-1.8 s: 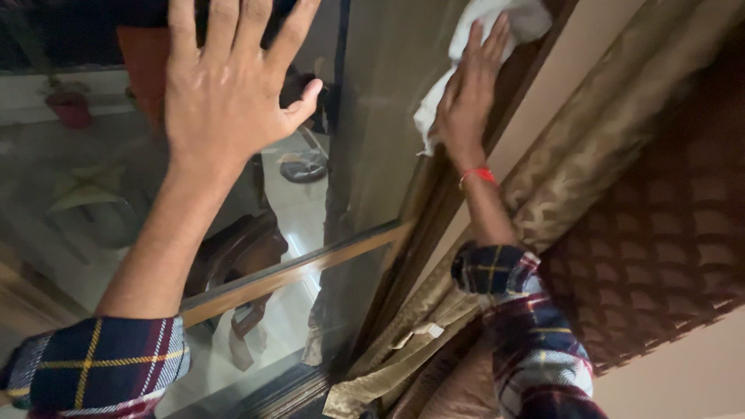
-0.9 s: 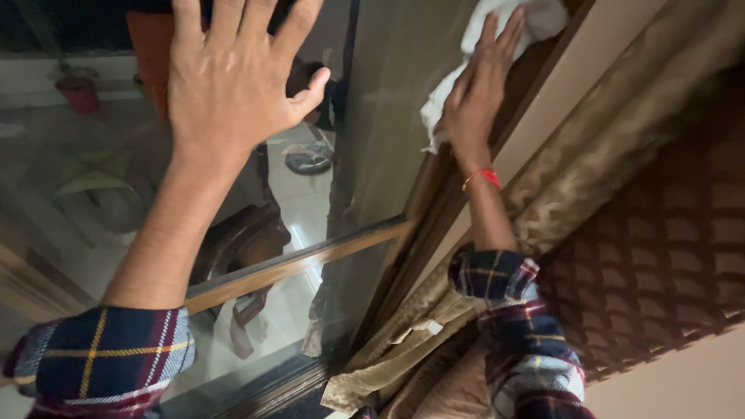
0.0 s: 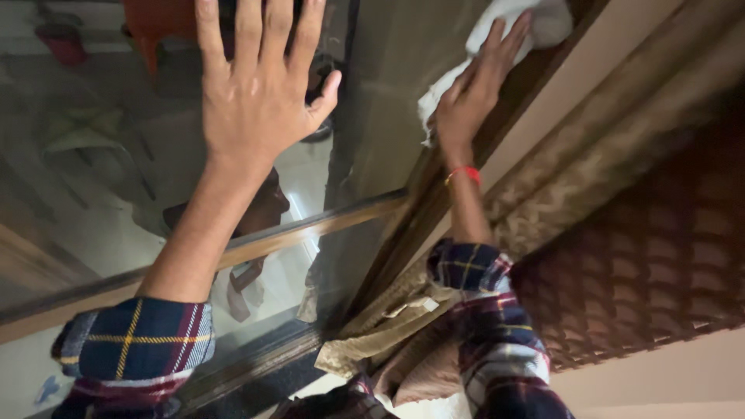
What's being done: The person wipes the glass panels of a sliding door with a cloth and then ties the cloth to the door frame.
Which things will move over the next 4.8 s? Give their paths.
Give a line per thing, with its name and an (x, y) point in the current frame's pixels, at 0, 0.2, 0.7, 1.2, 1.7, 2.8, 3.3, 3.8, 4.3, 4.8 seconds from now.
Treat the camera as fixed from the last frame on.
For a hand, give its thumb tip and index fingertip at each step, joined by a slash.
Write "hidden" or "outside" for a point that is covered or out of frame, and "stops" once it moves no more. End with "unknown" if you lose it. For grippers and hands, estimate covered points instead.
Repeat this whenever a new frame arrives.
white cloth with orange stripes: (487, 56) (472, 80) (479, 70) (487, 61) (457, 123) (455, 131) (456, 135) (433, 162) (427, 175) (409, 195)
left hand: (315, 84)/(300, 7) (315, 83)/(298, 8) (314, 77)/(294, 15) (315, 78)/(291, 7) (318, 83)/(297, 22) (320, 85)/(295, 63) (319, 123)/(305, 62) (325, 141)/(315, 72) (319, 164)/(313, 113) (322, 185)/(307, 141)
right hand: (475, 70)/(498, 21) (460, 100)/(476, 58) (469, 92)/(485, 54) (481, 81)/(498, 29) (442, 140)/(458, 107) (445, 139)/(471, 116) (444, 145)/(468, 122) (424, 170)/(446, 151) (419, 179)/(439, 164) (407, 195)/(432, 179)

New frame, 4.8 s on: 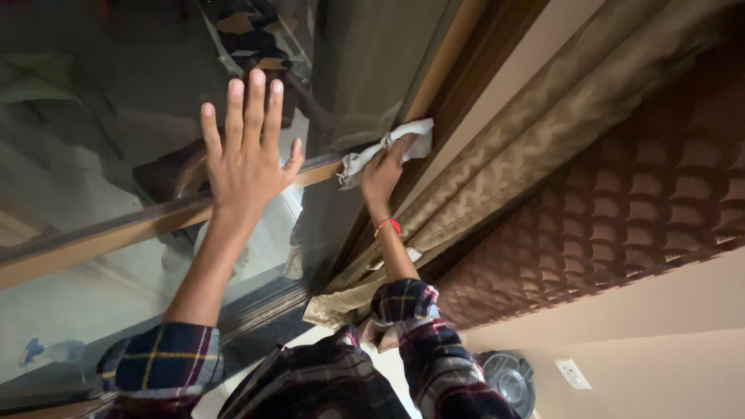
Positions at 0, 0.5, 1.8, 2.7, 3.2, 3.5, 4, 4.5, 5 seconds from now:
white cloth with orange stripes: (387, 147) (363, 158) (334, 175) (333, 176) (327, 182) (319, 187) (297, 199) (285, 211) (272, 220)
left hand: (293, 136)/(273, 87) (291, 175)/(272, 129) (301, 194)/(304, 179) (309, 199)/(310, 176) (299, 201)/(303, 183) (294, 200)/(295, 188) (272, 212)/(270, 201) (259, 223)/(257, 213) (245, 236)/(242, 225)
right hand: (384, 147)/(410, 129) (360, 162)/(386, 141) (337, 173)/(367, 152) (344, 183)/(353, 166) (338, 184)/(348, 165) (330, 188)/(340, 172) (309, 201)/(319, 184) (297, 211)/(307, 194) (284, 221)/(294, 203)

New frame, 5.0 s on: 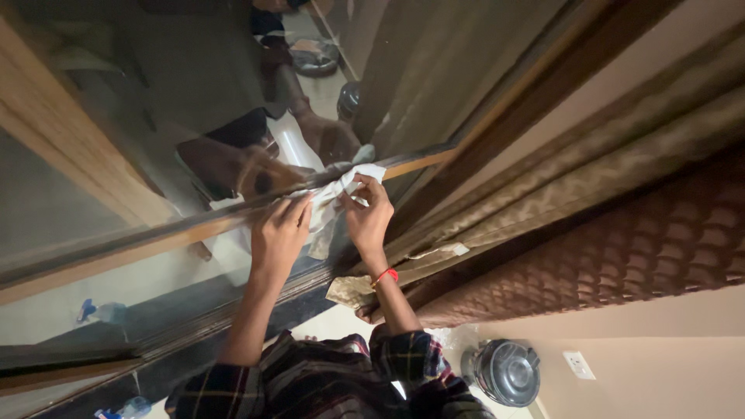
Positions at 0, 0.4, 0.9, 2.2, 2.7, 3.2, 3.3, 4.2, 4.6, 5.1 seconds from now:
white cloth with orange stripes: (334, 192) (321, 197) (309, 205) (271, 217) (249, 223) (208, 236) (201, 239) (135, 258) (105, 266) (77, 274)
left hand: (309, 206)/(308, 195) (296, 210)/(295, 200) (283, 218)/(282, 207) (244, 236)/(240, 224) (219, 241)/(214, 228) (179, 253)/(173, 242) (170, 257)/(163, 245) (101, 278)/(90, 266) (76, 285)/(62, 273) (46, 298)/(20, 279)
right hand: (343, 193)/(354, 177) (332, 199)/(344, 180) (320, 205)/(332, 187) (284, 221)/(297, 202) (259, 225)/(272, 207) (222, 238)/(235, 219) (213, 240)/(228, 221) (162, 269)/(163, 238) (134, 278)/(132, 245) (114, 281)/(107, 251)

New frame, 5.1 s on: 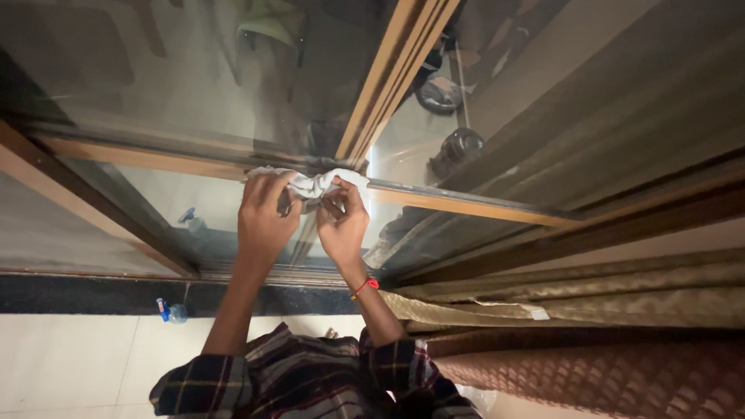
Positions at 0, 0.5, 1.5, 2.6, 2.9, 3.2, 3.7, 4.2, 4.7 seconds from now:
white cloth with orange stripes: (312, 186) (288, 182) (233, 173) (148, 154) (138, 154) (114, 153) (86, 149) (90, 151) (126, 139)
left hand: (290, 193)/(292, 172) (278, 197)/(266, 177) (260, 181)/(250, 164) (171, 158)/(159, 147) (156, 152)/(138, 143) (128, 150)/(89, 134) (84, 156)/(39, 137) (116, 155)/(41, 136) (195, 146)/(140, 117)
right hand: (323, 203)/(332, 178) (306, 201)/(311, 179) (288, 179)/(272, 171) (186, 166)/(179, 151) (189, 209)/(184, 192) (200, 233)/(194, 227) (194, 241)/(188, 236) (214, 239)/(208, 234) (222, 241)/(215, 240)

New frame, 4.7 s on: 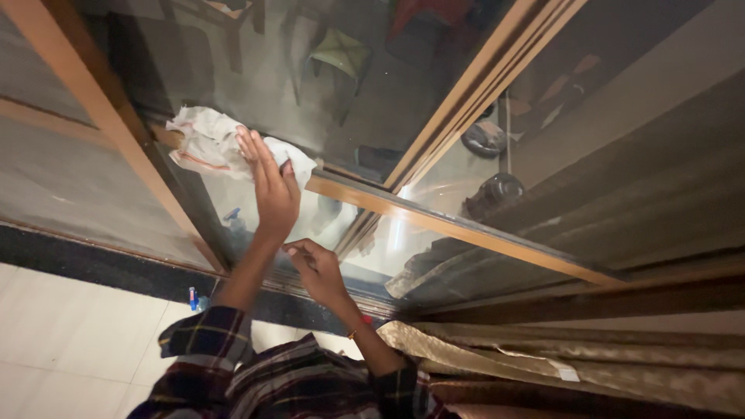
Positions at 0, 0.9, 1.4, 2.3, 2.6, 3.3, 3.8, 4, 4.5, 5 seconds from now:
white cloth with orange stripes: (236, 149) (337, 128) (360, 155) (284, 118) (257, 111) (218, 51) (317, 63) (394, 116) (427, 178) (403, 173)
left hand: (289, 163)/(253, 133) (366, 170)/(361, 133) (373, 189)/(383, 167) (316, 159)/(321, 121) (277, 145)/(293, 111) (266, 95)/(254, 46) (363, 117)/(362, 65) (409, 153)/(435, 123) (427, 202)/(460, 179) (407, 193)/(431, 174)
right hand: (292, 252)/(285, 249) (335, 232)/(330, 224) (357, 225)/(354, 216) (335, 251)/(331, 243) (335, 236)/(332, 228) (341, 225)/(338, 216) (346, 225)/(344, 216) (362, 224)/(359, 216) (432, 207)/(434, 204) (422, 198)/(427, 192)

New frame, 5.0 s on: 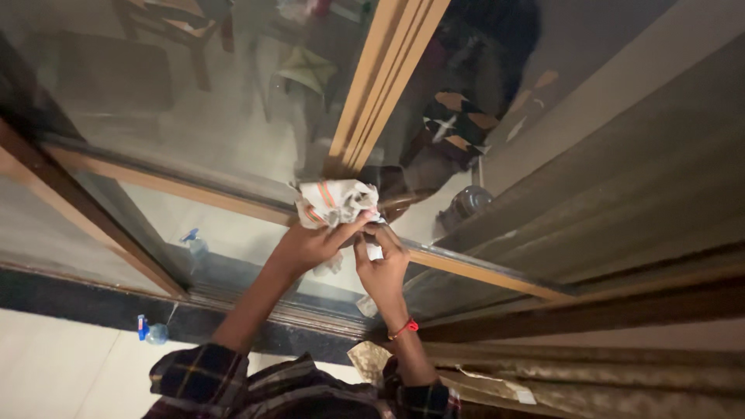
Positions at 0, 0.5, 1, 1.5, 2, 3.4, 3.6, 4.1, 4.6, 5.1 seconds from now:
white cloth with orange stripes: (339, 209) (287, 219) (262, 207) (243, 202) (224, 197) (211, 183) (205, 180) (206, 174) (206, 176) (200, 175)
left hand: (345, 229)/(366, 211) (279, 238)/(289, 217) (253, 227)/(264, 213) (233, 217)/(239, 205) (215, 210)/(221, 201) (191, 199)/(203, 186) (184, 197)/(196, 182) (190, 189)/(196, 177) (194, 189)/(199, 179) (202, 190)/(206, 181)
right hand: (359, 235)/(365, 228) (321, 233)/(310, 222) (304, 231)/(288, 215) (282, 228)/(266, 209) (264, 225)/(248, 205) (240, 209)/(227, 193) (232, 207)/(221, 191) (225, 202)/(211, 178) (236, 208)/(223, 185) (238, 206)/(227, 186)

